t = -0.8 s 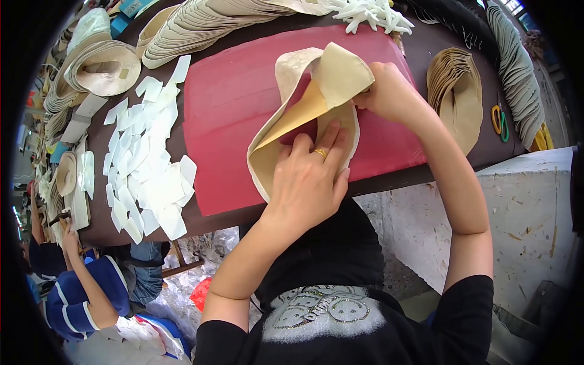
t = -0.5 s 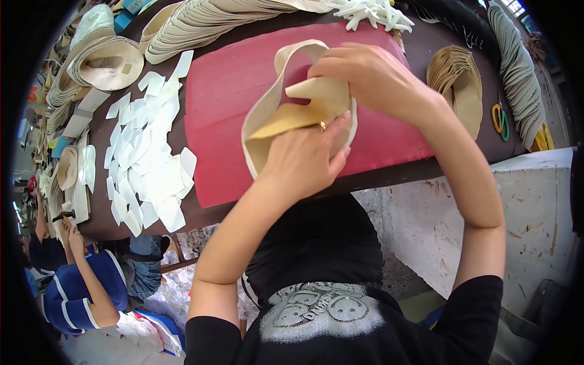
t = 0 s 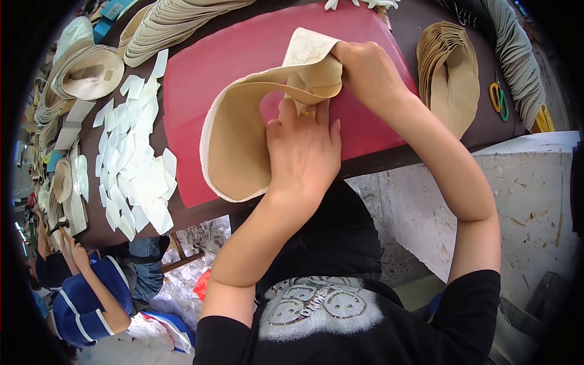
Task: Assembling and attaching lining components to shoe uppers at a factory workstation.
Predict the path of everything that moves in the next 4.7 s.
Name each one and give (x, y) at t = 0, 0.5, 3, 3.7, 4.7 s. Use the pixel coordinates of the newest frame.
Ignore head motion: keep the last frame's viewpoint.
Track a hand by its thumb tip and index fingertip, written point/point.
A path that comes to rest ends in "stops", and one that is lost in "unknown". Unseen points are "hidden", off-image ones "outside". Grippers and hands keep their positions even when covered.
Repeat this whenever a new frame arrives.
cream shoe upper: (260, 78) (237, 64) (291, 115) (214, 126) (214, 126)
tan shoe lining: (245, 137) (240, 119) (418, 102) (400, 139) (384, 133)
left hand: (324, 130)/(311, 101) (330, 110)/(324, 83) (281, 164)/(278, 139) (355, 162)/(342, 96) (343, 161)/(344, 141)
right hand: (340, 62)/(340, 59) (353, 69)/(355, 68) (539, 61)/(516, 92) (396, 92)/(428, 111) (411, 71)/(412, 44)

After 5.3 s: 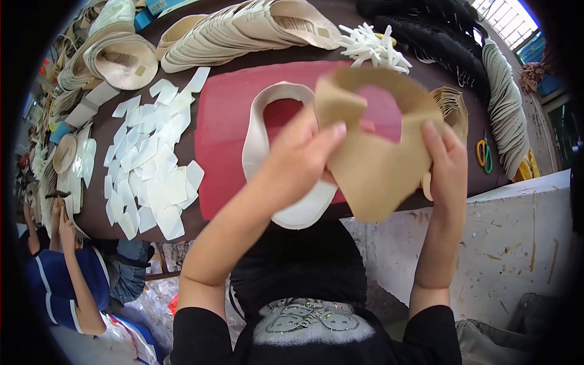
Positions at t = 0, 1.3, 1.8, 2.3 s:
tan shoe lining: (379, 160) (296, 184) (292, 178) (309, 145)
left hand: (341, 139)/(350, 120) (265, 191)/(253, 173) (317, 227)/(322, 196) (327, 203)/(324, 169)
right hand: (420, 133)/(411, 131) (331, 183)/(329, 166) (335, 161)/(330, 143) (339, 135)/(330, 122)

